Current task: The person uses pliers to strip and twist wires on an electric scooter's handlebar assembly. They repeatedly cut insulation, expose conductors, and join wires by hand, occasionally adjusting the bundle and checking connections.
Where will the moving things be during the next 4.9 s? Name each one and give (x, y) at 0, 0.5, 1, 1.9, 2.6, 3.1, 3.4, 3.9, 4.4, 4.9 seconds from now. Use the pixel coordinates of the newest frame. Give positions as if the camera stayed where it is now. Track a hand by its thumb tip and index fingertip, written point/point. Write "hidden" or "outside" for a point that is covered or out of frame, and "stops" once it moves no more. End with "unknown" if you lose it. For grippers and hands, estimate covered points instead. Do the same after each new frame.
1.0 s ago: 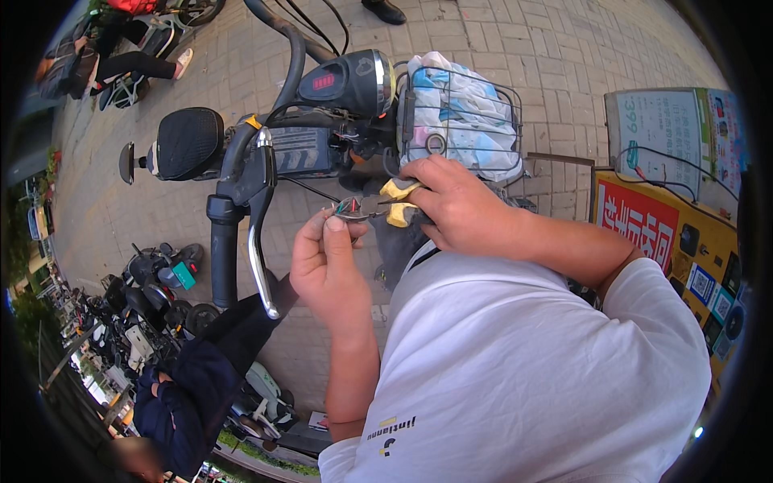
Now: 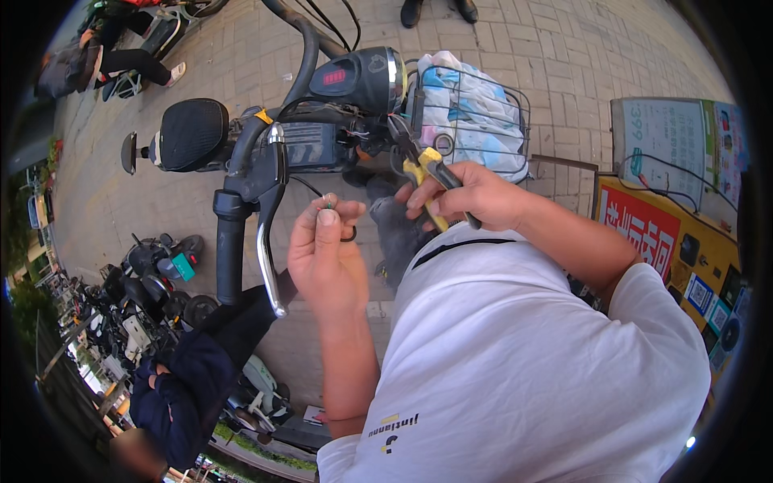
yellow-handled pliers: (423, 167) (486, 137) stops
black cable with colored wire ends: (329, 204) (362, 206) (374, 199) (343, 181) (338, 169) (352, 137) (362, 137) (373, 129) stops
roll of black electrical tape: (443, 145) (443, 145) (443, 145) (424, 139) (430, 110) stops
left hand: (325, 213)/(326, 197) (372, 213)/(366, 203) (377, 205)/(374, 196) (356, 199)/(346, 176) (334, 173)/(332, 156) (358, 140)/(349, 128) (359, 139)/(356, 138) (373, 130)/(383, 134) (379, 118)/(377, 121) (366, 123)/(376, 128)
right hand: (436, 207)/(420, 207) (491, 161)/(496, 147) (426, 184)/(424, 172) (420, 150)/(417, 141) (434, 153)/(434, 145) (371, 139)/(373, 129) (367, 150)/(359, 141) (377, 132)/(379, 133) (376, 122)/(378, 124) (375, 113)/(376, 116)

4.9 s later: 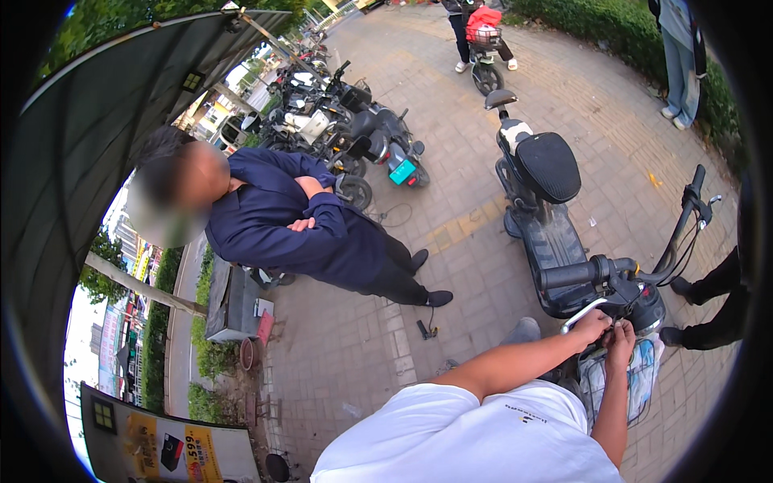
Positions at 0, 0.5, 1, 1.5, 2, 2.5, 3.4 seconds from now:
black cable with colored wire ends: (611, 324) (623, 325) (614, 331) (609, 318) (591, 330) (594, 326) (597, 334)
left hand: (610, 319)/(609, 327) (618, 318)/(616, 327) (616, 325)/(615, 333) (598, 309)/(599, 313) (577, 355)/(582, 349) (583, 331)/(589, 315) (583, 337)/(597, 327)
right hand: (618, 322)/(616, 323) (633, 326)/(629, 329) (625, 328)/(623, 329) (626, 326)/(623, 325) (575, 366)/(590, 341) (597, 328)/(592, 331) (596, 333)/(591, 335)

